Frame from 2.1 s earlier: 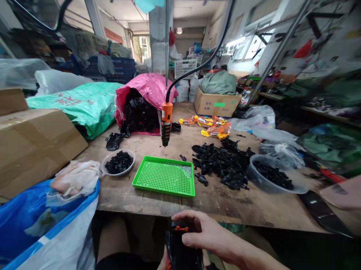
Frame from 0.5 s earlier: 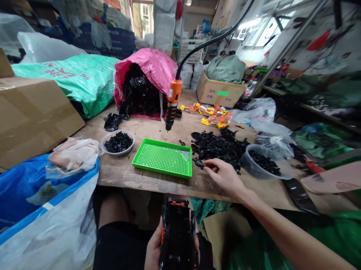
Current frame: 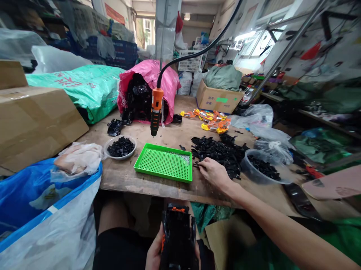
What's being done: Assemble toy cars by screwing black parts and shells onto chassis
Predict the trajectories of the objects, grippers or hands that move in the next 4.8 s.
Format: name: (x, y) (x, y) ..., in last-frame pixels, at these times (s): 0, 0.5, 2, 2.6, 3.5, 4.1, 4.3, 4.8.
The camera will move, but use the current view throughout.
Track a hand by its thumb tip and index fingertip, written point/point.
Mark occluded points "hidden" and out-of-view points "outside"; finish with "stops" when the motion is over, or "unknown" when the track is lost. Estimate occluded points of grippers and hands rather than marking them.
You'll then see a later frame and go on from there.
black toy car with yellow and orange trim: (179, 241) (179, 244) (184, 265) (184, 268) outside outside stops
small black plastic part: (199, 165) hidden (180, 214) (180, 216) (182, 221) (185, 223) stops
left hand: (167, 221)/(195, 226) (170, 220)/(197, 224) (172, 225)/(206, 243) (172, 226)/(205, 236) (173, 229)/(205, 249) (174, 232)/(211, 256) (174, 234)/(206, 250) (176, 235)/(204, 247)
right hand: (200, 166)/(198, 167) (219, 180)/(218, 186) (187, 217)/(182, 215) (185, 220)/(179, 217) (188, 224)/(180, 222) (190, 229)/(183, 226) (190, 231)/(183, 227) (191, 227)/(183, 226)

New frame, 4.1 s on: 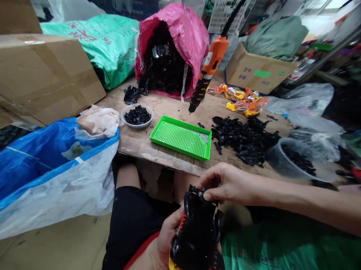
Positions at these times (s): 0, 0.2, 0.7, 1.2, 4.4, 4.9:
orange electric screwdriver: (208, 73) (208, 73) (208, 73) (208, 73) (164, 88) (164, 88)
left hand: (185, 199)/(220, 224) (185, 200)/(215, 219) (187, 201)/(214, 217) (182, 202)/(211, 224) unknown
right hand: (203, 199)/(196, 195) (204, 201)/(196, 196) (204, 198)/(196, 195) (201, 198)/(194, 195) (158, 91)/(163, 94) (158, 92)/(163, 94)

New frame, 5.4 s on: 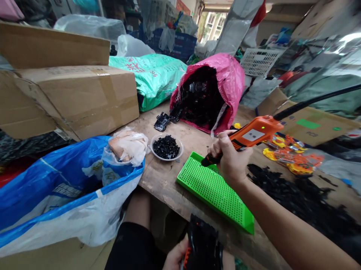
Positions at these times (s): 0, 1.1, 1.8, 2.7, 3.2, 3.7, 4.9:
black toy car with yellow and orange trim: (203, 248) outside outside outside (203, 269) (204, 254) (205, 248)
orange electric screwdriver: (243, 140) outside (300, 262) (287, 247) (292, 186) (229, 136) (225, 135)
left hand: (192, 233)/(207, 234) (191, 231)/(221, 254) (191, 231)/(222, 255) (192, 232)/(219, 252) (191, 229)/(221, 250) (191, 230)/(217, 239) (192, 235)/(206, 233)
right hand: (218, 132)/(224, 137) (259, 245)/(259, 248) (243, 233)/(249, 243) (229, 221)/(237, 234) (243, 171)/(250, 173) (210, 130)/(215, 134) (207, 130)/(211, 134)

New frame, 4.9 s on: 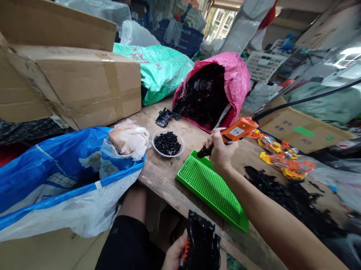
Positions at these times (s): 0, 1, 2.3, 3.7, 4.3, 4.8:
black toy car with yellow and orange trim: (201, 245) (203, 269) (206, 269) (201, 256) stops
orange electric screwdriver: (230, 135) outside outside (219, 151) (216, 151) (228, 152)
small black plastic part: (201, 221) (204, 229) (199, 226) (199, 222) stops
left hand: (189, 231)/(203, 230) (192, 226)/(221, 254) (191, 229)/(217, 248) (189, 225)/(216, 233) (186, 224)/(209, 223) (188, 224)/(216, 231)
right hand: (213, 129)/(216, 133) (267, 268)/outside (221, 241)/(228, 248) (197, 145)/(202, 148) (195, 146)/(199, 149) (204, 146)/(209, 149)

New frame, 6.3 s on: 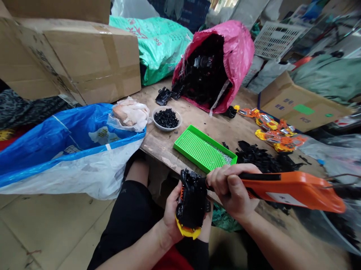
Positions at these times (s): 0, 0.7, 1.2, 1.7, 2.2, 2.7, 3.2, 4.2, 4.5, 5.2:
black toy car with yellow and orange trim: (192, 204) (192, 204) (192, 203) (191, 201) (189, 204) (189, 207) (191, 209) (190, 218) (193, 217) (193, 218)
orange electric screwdriver: (272, 188) (267, 190) (260, 188) (270, 154) (279, 127) (280, 113) (267, 102) stops
small black plastic part: (192, 179) (193, 180) (192, 179) (192, 177) (191, 181) (192, 184) (193, 184) (196, 189) (197, 191) (197, 195)
left hand: (184, 180)/(203, 187) (183, 182)/(203, 188) (184, 180)/(202, 185) (183, 179)/(201, 188) (181, 181)/(200, 190) (181, 183)/(202, 194) (183, 184)/(203, 194) (189, 192)/(206, 210) (187, 196)/(204, 216) (179, 204)/(188, 198)
right hand: (229, 176)/(230, 178) (227, 178)/(226, 184) (222, 176)/(222, 189) unknown

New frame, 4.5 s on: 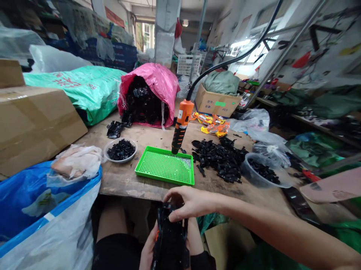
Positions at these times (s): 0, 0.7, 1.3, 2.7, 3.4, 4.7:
black toy car with yellow and orange trim: (171, 241) (173, 242) (165, 262) (165, 243) (173, 240) (166, 233)
small black plastic part: (168, 211) (170, 214) (164, 218) (163, 211) (169, 217) (183, 249)
left hand: (162, 221)/(181, 232) (159, 235)/(167, 221) (155, 223)/(183, 227) (154, 228)/(172, 225) (168, 244)/(172, 223) (143, 214)/(163, 211)
right hand: (169, 224)/(162, 205) (169, 230)/(160, 212) (164, 205)/(160, 207) (158, 218)/(155, 205) (172, 229)/(158, 211) (178, 238)/(177, 222)

